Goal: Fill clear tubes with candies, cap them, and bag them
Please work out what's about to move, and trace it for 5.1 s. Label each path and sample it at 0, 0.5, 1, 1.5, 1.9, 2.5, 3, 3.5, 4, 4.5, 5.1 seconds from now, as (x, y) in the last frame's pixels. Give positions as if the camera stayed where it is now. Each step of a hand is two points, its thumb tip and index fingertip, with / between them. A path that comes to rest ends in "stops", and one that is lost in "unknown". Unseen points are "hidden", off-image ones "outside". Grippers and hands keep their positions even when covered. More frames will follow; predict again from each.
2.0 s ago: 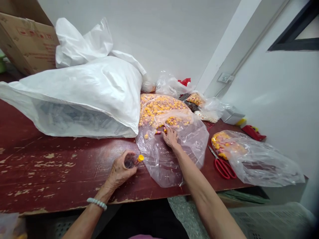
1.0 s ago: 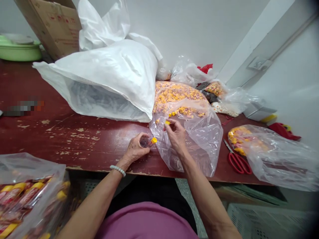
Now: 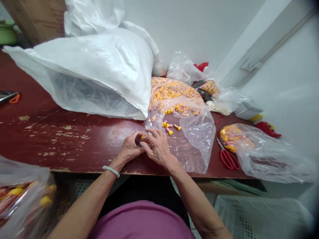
bunch of clear plastic tubes: (141, 139) (144, 140) (142, 138) (140, 140) (144, 140) (144, 140) (144, 138) (143, 140) (142, 139) (141, 139) (151, 129)
left hand: (146, 145)/(145, 137) (145, 146)/(145, 137) (145, 145)/(145, 138) (145, 146)/(145, 135) (145, 147)/(145, 136) (145, 146)/(145, 135) (146, 146)/(145, 135) (146, 147)/(145, 134) (146, 145)/(144, 135) (146, 144)/(145, 134) (145, 132)/(151, 121)
right hand: (145, 142)/(144, 139) (168, 130)/(167, 129) (140, 135)/(138, 129) (151, 139)/(141, 136) (179, 129)/(177, 126) (156, 142)/(148, 135) (168, 130)/(164, 125) (168, 128)/(169, 129) (140, 141)/(139, 136) (142, 145)/(138, 143) (168, 131)/(168, 129)

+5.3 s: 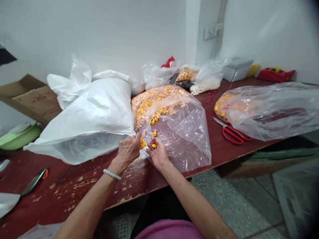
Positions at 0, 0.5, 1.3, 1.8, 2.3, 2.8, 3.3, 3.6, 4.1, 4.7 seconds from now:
bunch of clear plastic tubes: (143, 143) (151, 145) (137, 155) (134, 158) (132, 158) (135, 157) stops
left hand: (136, 145)/(140, 139) (147, 139)/(149, 136) (141, 161)/(138, 151) (141, 160)/(137, 151) stops
right hand: (154, 139)/(153, 139) (154, 139)/(152, 140) (146, 148)/(147, 147) (136, 154)/(131, 153) (132, 154)/(127, 152) (279, 110)/(271, 115) (281, 117)/(281, 116) (169, 150)/(163, 143) (141, 162)/(134, 159) (139, 165)/(135, 150)

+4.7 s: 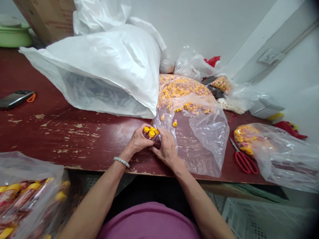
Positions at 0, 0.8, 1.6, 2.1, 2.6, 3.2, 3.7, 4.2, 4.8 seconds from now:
bunch of clear plastic tubes: (151, 133) (152, 133) (150, 133) (145, 131) (144, 129) (142, 144) (134, 154) (122, 163) outside
right hand: (152, 146)/(157, 129) (176, 122)/(176, 120) (158, 144)/(149, 126) (146, 145)/(143, 127) (142, 144)/(141, 126) (142, 155)/(143, 134) (135, 171)/(132, 145) (120, 182)/(124, 149) (130, 169)/(129, 155)

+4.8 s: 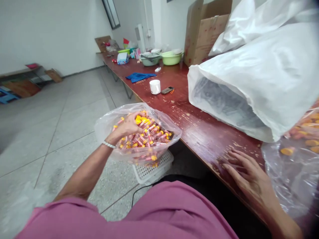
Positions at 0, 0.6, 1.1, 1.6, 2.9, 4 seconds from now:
bunch of clear plastic tubes: hidden hidden hidden hidden (244, 140) (237, 145)
left hand: (143, 131)/(145, 119) (132, 125)/(130, 117) (224, 126)/(225, 115) (222, 91)/(209, 88) (247, 138)/(246, 125) unknown
right hand: (227, 165)/(227, 154) (231, 164)/(231, 155) (257, 160)/(248, 156) (255, 159)/(248, 154) (239, 156)/(244, 147) (242, 157)/(245, 151)

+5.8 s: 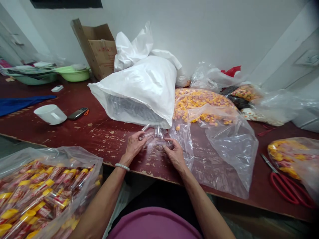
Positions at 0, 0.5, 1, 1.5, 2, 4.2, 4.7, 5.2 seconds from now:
bunch of clear plastic tubes: (157, 142) (153, 146) (156, 145) (156, 149) (155, 149) hidden (155, 144) (156, 147)
left hand: (146, 137)/(146, 134) (154, 146)/(154, 143) (159, 152)/(157, 140) (162, 156)/(162, 141) (163, 153)/(160, 141) (160, 133)/(160, 122) (161, 148)/(157, 139) (164, 151)/(158, 141)
right hand: (165, 144)/(165, 139) (156, 148)/(157, 142) (158, 148)/(161, 137) (154, 155)/(163, 138) (157, 154)/(161, 138) unknown

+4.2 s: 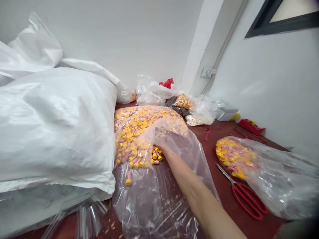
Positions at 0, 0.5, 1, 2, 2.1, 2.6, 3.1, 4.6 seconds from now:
pink candy with yellow cap: hidden hidden (165, 182) outside outside outside outside outside
pink candy with yellow cap: hidden hidden hidden outside outside outside (181, 233) hidden
left hand: (84, 235)/(89, 196) outside outside outside outside outside outside outside

